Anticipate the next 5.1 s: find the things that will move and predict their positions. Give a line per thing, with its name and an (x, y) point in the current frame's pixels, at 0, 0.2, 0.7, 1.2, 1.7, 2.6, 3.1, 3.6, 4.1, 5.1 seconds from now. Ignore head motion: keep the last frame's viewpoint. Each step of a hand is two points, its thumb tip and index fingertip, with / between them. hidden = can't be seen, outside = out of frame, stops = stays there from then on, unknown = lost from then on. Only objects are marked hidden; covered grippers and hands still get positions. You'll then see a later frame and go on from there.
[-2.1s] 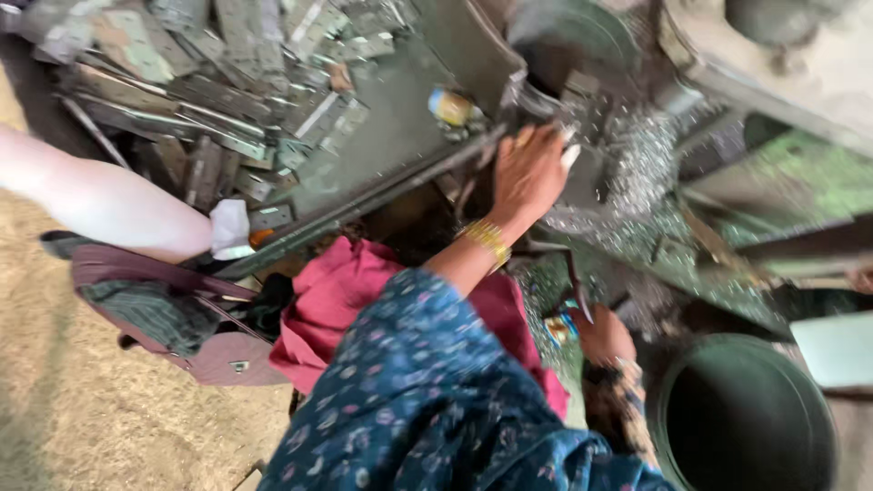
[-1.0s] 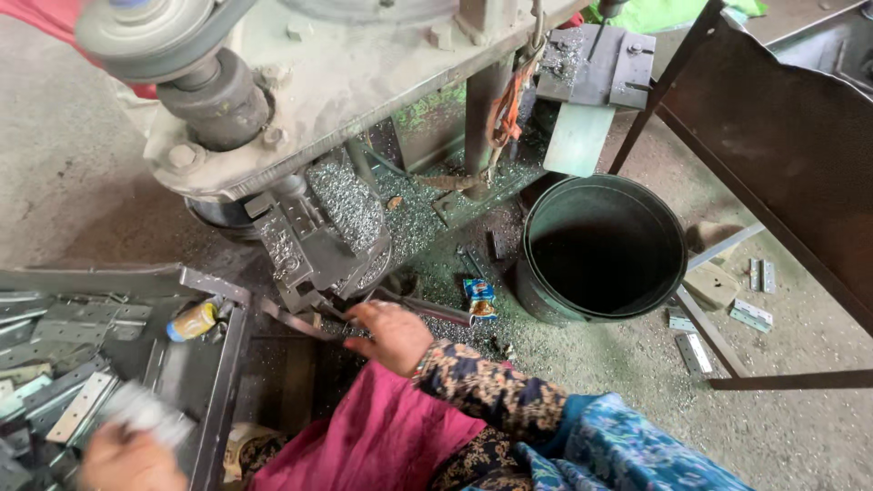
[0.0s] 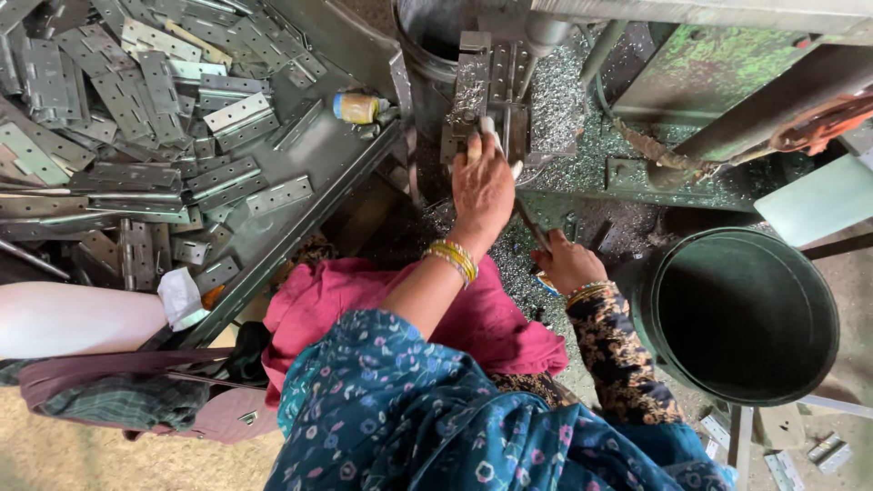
steel butt hinge: (509, 79) (507, 75) (511, 59) (510, 73) (506, 84) (506, 86) (503, 101) (505, 103) (501, 97) (495, 71)
left hand: (515, 163)/(493, 133) (517, 153)/(496, 129) (507, 135)/(499, 118) (506, 120)/(498, 102) (505, 124)/(496, 104) (511, 132)/(501, 108) (530, 124)/(522, 122) (516, 137)/(500, 118) (503, 132)/(493, 109) (512, 104)/(504, 94)
right hand: (530, 249)/(551, 234) (535, 238)/(559, 237) (537, 248)/(556, 262) (535, 254)/(554, 260) (535, 253)/(551, 256) (533, 247)/(552, 251) (530, 240)/(551, 248) (532, 248)/(554, 251) (524, 252)/(540, 257) (532, 261)/(539, 262)

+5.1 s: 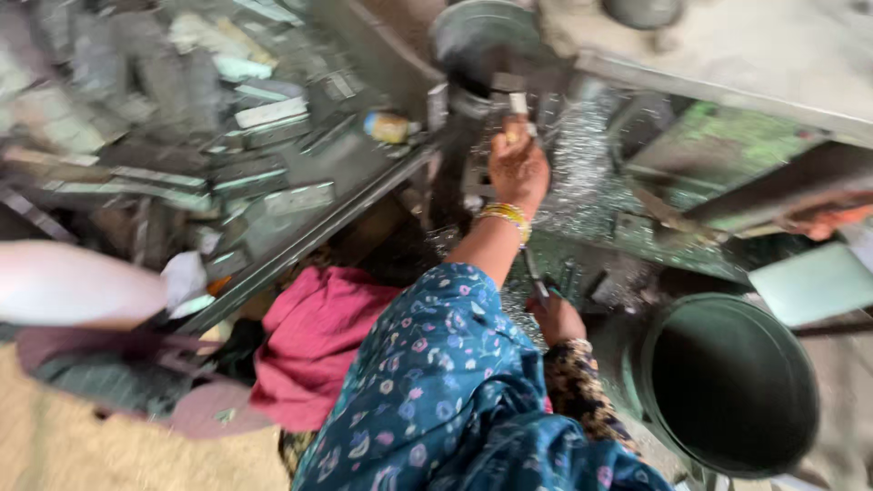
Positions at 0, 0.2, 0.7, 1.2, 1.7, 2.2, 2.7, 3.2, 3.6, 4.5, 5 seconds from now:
bent metal lever handle: (535, 277) (541, 263) (550, 267) (550, 267) (550, 267) (537, 252) (539, 255) (533, 273) (532, 274) (546, 265) (533, 270)
steel butt hinge: hidden hidden hidden hidden (451, 156) (535, 124) (541, 113) (540, 115) (539, 111) (524, 155) (533, 140)
left hand: (533, 147)/(527, 137) (469, 159)/(463, 140) (304, 137)/(289, 127) (346, 140)/(340, 136) (427, 138)/(429, 127) (535, 195)/(522, 181) (528, 172)/(523, 157) (532, 152)/(526, 131) (534, 143)/(527, 120) (539, 188)/(522, 190) (539, 180)/(521, 149)
right hand: (530, 299)/(536, 301) (557, 290)/(567, 286) (589, 256)/(594, 262) (573, 256)/(580, 258) (571, 260)/(581, 267) (545, 267)/(562, 265) (540, 292)/(555, 299) (534, 292)/(551, 297) (536, 295)/(551, 301) (565, 257)/(576, 260) (531, 291)/(544, 298)

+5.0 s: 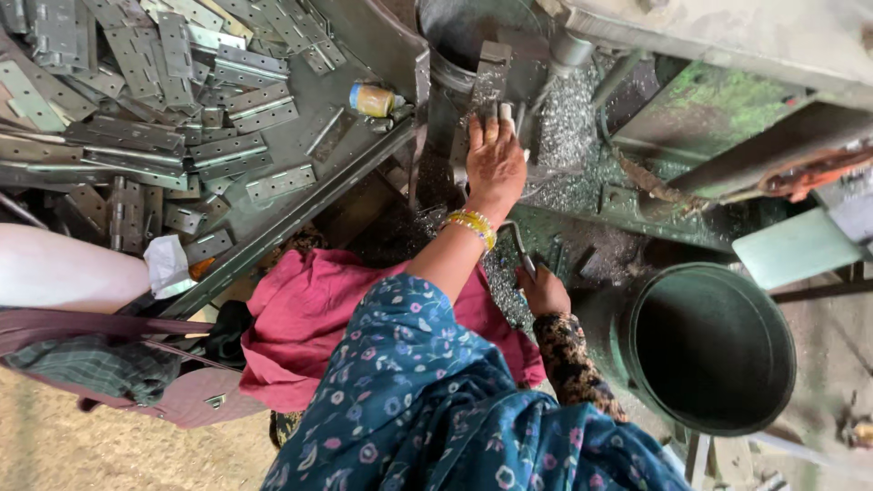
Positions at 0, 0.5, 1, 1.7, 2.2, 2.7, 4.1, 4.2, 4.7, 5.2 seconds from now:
steel butt hinge: (518, 112) (520, 103) (519, 86) (520, 83) hidden hidden hidden hidden hidden hidden
steel butt hinge: (329, 134) (329, 134) (329, 134) (329, 134) (306, 123) (479, 127) (523, 78) (525, 78) (525, 88) (523, 86)
left hand: (525, 153)/(507, 122) (515, 135)/(509, 113) (515, 124)/(508, 110) (516, 111)/(511, 100) (327, 121)/(322, 114) (469, 124)/(469, 121) (519, 142)/(511, 130) (522, 138)/(513, 121) (519, 134)/(513, 115) (515, 124)/(510, 99)
right hand: (520, 266)/(532, 273) (526, 265)/(537, 269) (529, 264)/(544, 273) (519, 272)/(541, 284) (534, 263)/(553, 269) (527, 258)/(545, 262) (530, 262)/(546, 271) stops

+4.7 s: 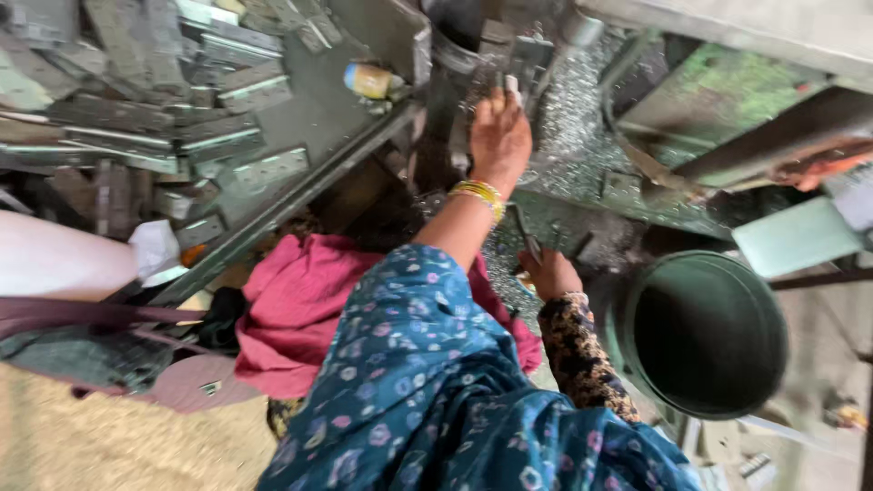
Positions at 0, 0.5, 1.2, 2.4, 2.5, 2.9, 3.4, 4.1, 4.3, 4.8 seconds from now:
steel butt hinge: (528, 68) (526, 66) (530, 66) (521, 103) (514, 122) (519, 96) (517, 100) (521, 72) stops
left hand: (520, 117)/(514, 96) (517, 107)/(512, 79) (522, 100)/(517, 85) (535, 134)/(526, 131) (520, 152)/(507, 130) (522, 133)/(510, 111) (516, 144)/(506, 111) (515, 109)/(509, 92) (515, 116)/(510, 100) (514, 117)/(509, 103)
right hand: (526, 252)/(541, 260) (527, 252)/(542, 259) (520, 253)/(537, 261) (565, 211)/(573, 214) (560, 212)/(568, 217) (522, 246)/(538, 252) (521, 246)/(536, 259) stops

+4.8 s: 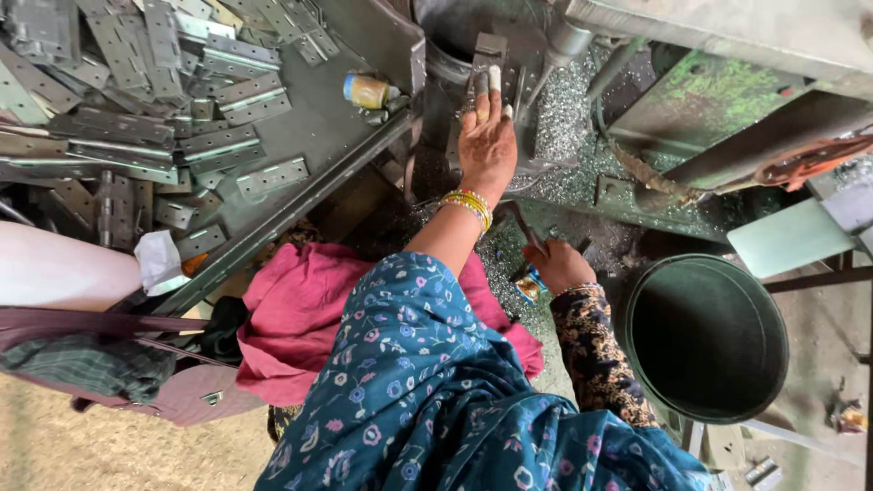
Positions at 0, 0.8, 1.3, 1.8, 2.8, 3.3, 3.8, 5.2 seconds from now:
bent metal lever handle: (527, 228) (524, 235) (518, 241) (536, 226) (527, 227) (520, 245) (523, 243) (529, 221)
steel butt hinge: (252, 101) (252, 101) (252, 101) (252, 101) (517, 84) (523, 78) (525, 71) (512, 156)
left hand: (508, 126)/(503, 112) (506, 124)/(499, 116) (515, 101)/(506, 89) (331, 103)/(309, 77) (512, 147)/(500, 124) (520, 146)/(505, 125) (512, 134)/(507, 120) (514, 159)/(522, 146)
right hand: (522, 256)/(536, 265) (519, 259)/(532, 266) (519, 264)/(530, 268) (540, 251)/(557, 257) (525, 247)/(544, 252) (517, 262)/(530, 267) (519, 266)/(534, 271) (532, 237)/(551, 250)

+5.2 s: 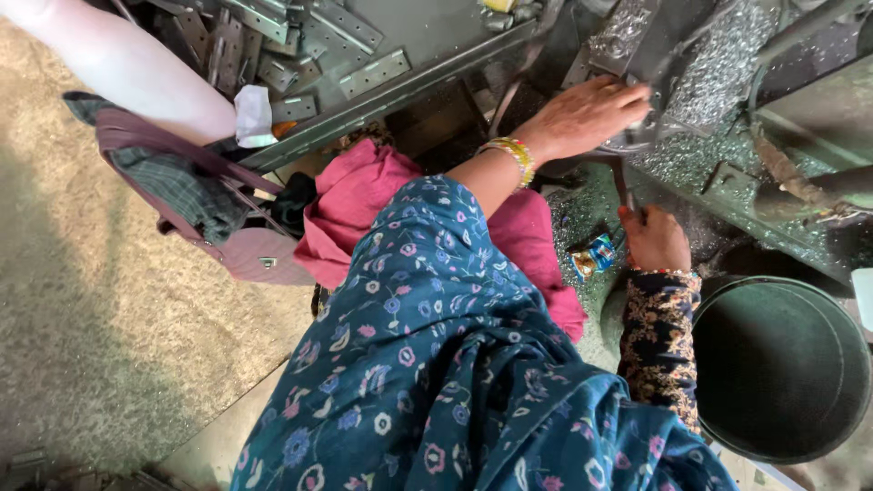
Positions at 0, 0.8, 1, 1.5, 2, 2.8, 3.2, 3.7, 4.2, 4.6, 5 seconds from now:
bent metal lever handle: (623, 188) (625, 203) (620, 199) (609, 199) (601, 216) (601, 219) (622, 201) (626, 202) (620, 204) (605, 212) (601, 213)
steel butt hinge: (638, 106) (669, 49) (674, 38) (659, 51) (668, 30) (687, 10) hidden hidden hidden hidden hidden
steel butt hinge: (341, 27) (341, 27) (341, 27) (341, 27) (341, 27) (341, 27) (341, 27) (381, 18) (680, 21) (692, 3) (691, 8)
left hand: (636, 112)/(652, 99) (648, 116)/(639, 107) (652, 100)/(642, 77) (637, 100)/(635, 72) (650, 83)/(646, 66) (666, 50)/(661, 35) (437, 46)/(436, 41) (386, 22)/(401, 8) (638, 126)/(626, 104) (643, 97)/(635, 81) (634, 105)/(631, 89)
right hand: (619, 206)/(634, 228) (613, 213)/(635, 226) (610, 219)/(630, 232) (597, 229)/(609, 240) (595, 230)/(608, 238) (594, 238)/(608, 240) (612, 227)/(631, 240) (617, 218)/(626, 231) (606, 216)/(625, 227) (600, 221)/(611, 238) (596, 230)/(605, 241)

